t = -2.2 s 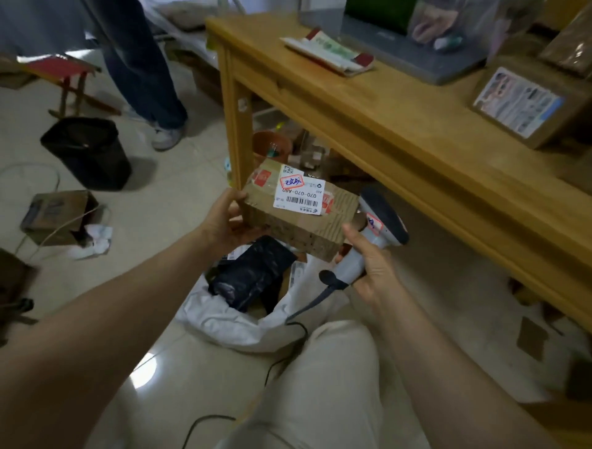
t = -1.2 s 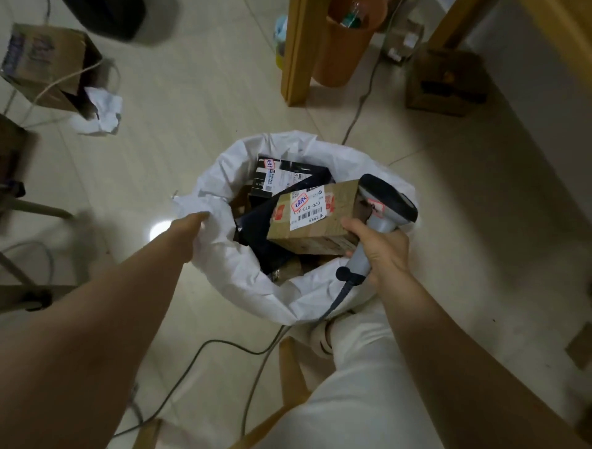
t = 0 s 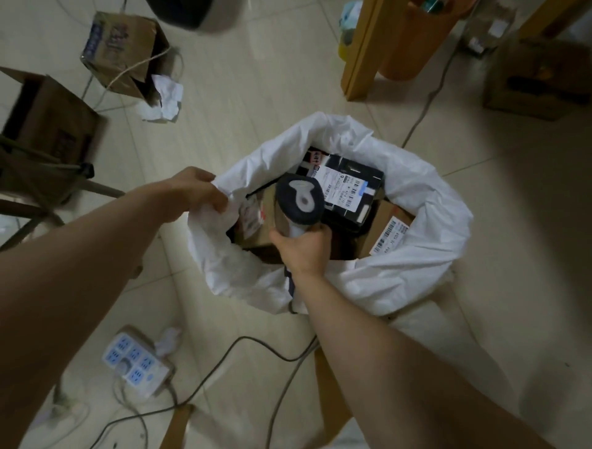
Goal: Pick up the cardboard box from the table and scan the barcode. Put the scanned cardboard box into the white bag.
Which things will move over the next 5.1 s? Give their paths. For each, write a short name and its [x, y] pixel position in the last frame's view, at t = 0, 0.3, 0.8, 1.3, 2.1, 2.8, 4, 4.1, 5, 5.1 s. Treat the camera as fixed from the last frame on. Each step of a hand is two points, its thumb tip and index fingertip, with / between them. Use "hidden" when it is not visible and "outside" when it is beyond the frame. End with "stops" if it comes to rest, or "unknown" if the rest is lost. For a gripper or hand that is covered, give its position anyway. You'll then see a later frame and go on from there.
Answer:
handheld barcode scanner: [300, 209] [338, 203] [305, 205] [331, 197] [345, 199] hidden hidden hidden hidden hidden
white woven bag: [328, 218] [324, 214] [311, 213] [306, 205] [309, 213] hidden hidden hidden hidden hidden
cardboard box with red marks and white label: [259, 218] [279, 204] [256, 196] [280, 184] stops
left hand: [232, 206]/[226, 195] [234, 177]/[221, 175] [214, 179]/[204, 176] [223, 161]/[218, 161] [250, 152]/[224, 117] unknown
right hand: [264, 229]/[294, 220] [296, 217]/[319, 217] [271, 211]/[290, 214] [290, 190]/[309, 199] [325, 191]/[325, 206] unknown

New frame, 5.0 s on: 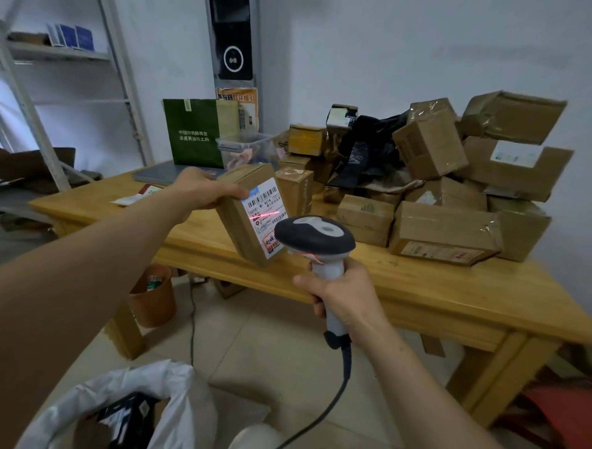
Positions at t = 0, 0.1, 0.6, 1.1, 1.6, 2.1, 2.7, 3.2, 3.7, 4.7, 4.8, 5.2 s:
handheld barcode scanner: [322, 255] [322, 253] [311, 252] [256, 288] [183, 362] [188, 357] [299, 258] [340, 236] [358, 268] [296, 274] [290, 275] [277, 279]
cardboard box with blue, white and red label: [253, 213] [251, 215] [243, 217] [158, 257] [81, 447] outside hidden hidden hidden outside stops
small taped cardboard box with 15H label: [294, 190] [294, 190] [294, 190] [294, 190] [294, 190] [294, 190] [294, 190] [292, 196] [299, 244] [244, 247] [237, 250] [223, 253]
left hand: [248, 193]/[221, 185] [248, 193]/[220, 183] [242, 194]/[214, 183] [151, 223]/[128, 223] [96, 434]/[51, 420] [124, 446]/[119, 425] [258, 236]/[242, 213] [303, 181]/[265, 161] [279, 273]/[280, 226] [239, 272]/[227, 250] [231, 275]/[220, 253] [218, 277]/[204, 258]
right hand: [294, 275]/[307, 270] [295, 276]/[308, 270] [290, 275]/[303, 267] [235, 309]/[245, 308] [165, 390]/[171, 390] [170, 380]/[175, 380] [277, 270]/[280, 270] [320, 242]/[322, 243] [332, 270]/[336, 270] [266, 287]/[275, 291] [260, 295]/[268, 297] [246, 297]/[255, 301]

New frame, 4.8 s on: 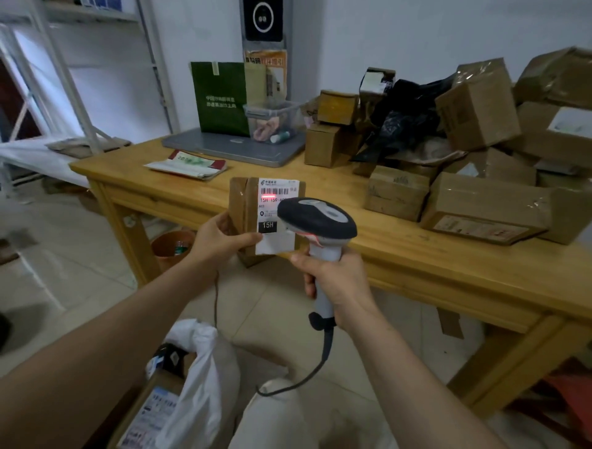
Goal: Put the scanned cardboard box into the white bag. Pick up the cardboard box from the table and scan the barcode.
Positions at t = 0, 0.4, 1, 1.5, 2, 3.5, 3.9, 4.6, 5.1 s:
handheld barcode scanner: [323, 238] [310, 241] [268, 257] [217, 320] [171, 349] [484, 241] [555, 271] [492, 287] outside
small taped cardboard box with 15H label: [265, 216] [251, 218] [203, 244] [106, 377] [82, 429] hidden hidden hidden hidden
long cardboard box with white label and red sticker: [487, 209] [487, 209] [487, 209] [487, 209] [487, 209] [487, 209] [491, 209] [420, 213] [524, 240]
left hand: [262, 238]/[251, 216] [249, 239]/[236, 220] [200, 265]/[189, 258] [109, 374]/[100, 385] [103, 416]/[54, 435] [430, 214]/[418, 164] [460, 224]/[465, 170] [406, 213]/[385, 203] [512, 240]/[471, 227]
right hand: [292, 256]/[300, 258] [279, 257]/[288, 261] [238, 275]/[247, 276] [193, 338]/[201, 341] [149, 371]/[156, 370] [448, 230]/[448, 242] [514, 256]/[516, 267] [448, 279]/[456, 288] outside

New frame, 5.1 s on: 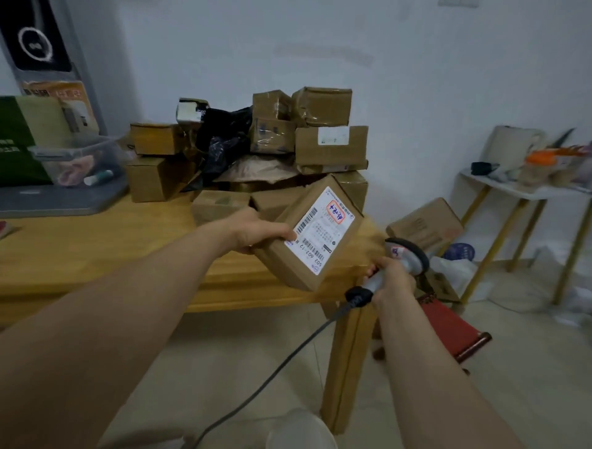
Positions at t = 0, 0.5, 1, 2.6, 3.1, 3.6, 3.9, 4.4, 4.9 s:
handheld barcode scanner: [400, 262] [326, 263] [214, 280] [14, 431] [97, 421] [164, 412] [353, 411] [468, 439] [424, 440]
long cardboard box with white label and red sticker: [308, 231] [270, 207] [152, 212] outside outside outside stops
taped cardboard box with printed side: [426, 227] [426, 227] [426, 227] [426, 227] [426, 227] [426, 227] [426, 227] [426, 227] [435, 393]
left hand: [296, 235]/[276, 230] [254, 223]/[235, 219] [140, 238]/[122, 236] outside unknown
right hand: [371, 260]/[374, 265] [291, 279]/[300, 276] [179, 310]/[189, 308] outside unknown

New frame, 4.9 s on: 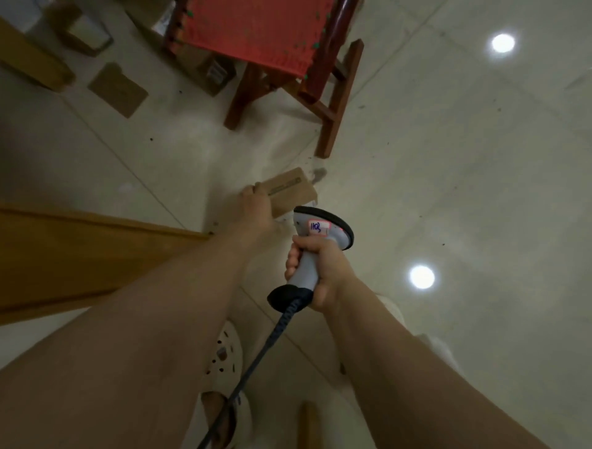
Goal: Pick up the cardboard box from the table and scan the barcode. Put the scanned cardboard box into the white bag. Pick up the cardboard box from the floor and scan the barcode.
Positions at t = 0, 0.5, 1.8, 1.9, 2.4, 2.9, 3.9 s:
taped cardboard box with printed side: [287, 193] [284, 208] hidden hidden hidden hidden hidden
left hand: [283, 223]/[258, 186] [287, 211]/[251, 190] unknown

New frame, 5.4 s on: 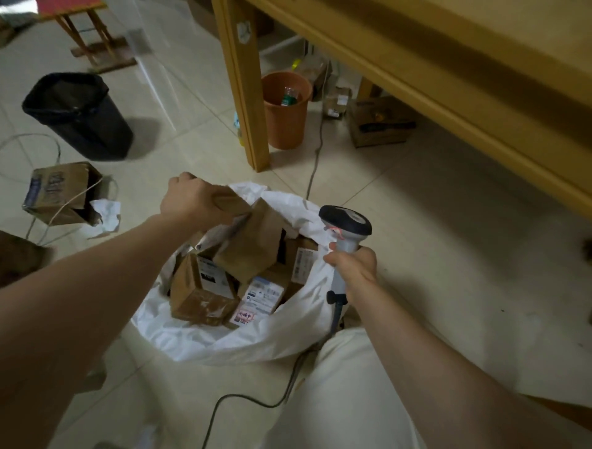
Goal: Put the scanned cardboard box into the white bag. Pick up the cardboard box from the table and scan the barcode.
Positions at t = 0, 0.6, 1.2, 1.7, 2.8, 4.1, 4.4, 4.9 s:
handheld barcode scanner: [344, 236] [352, 236] [349, 229] [362, 226] [406, 249] hidden hidden hidden
white woven bag: [240, 278] [242, 280] [241, 269] [242, 263] [257, 257] stops
taped cardboard box with printed side: [225, 211] [261, 216] [273, 261] [307, 252] hidden hidden hidden hidden
left hand: [235, 214]/[227, 191] [261, 231]/[250, 214] [278, 242]/[265, 245] [312, 252]/[301, 239] [347, 264]/[342, 261] outside outside outside
right hand: [326, 254]/[333, 249] [330, 251]/[344, 249] [325, 247]/[337, 244] [335, 242]/[345, 237] [372, 259]/[378, 258] unknown

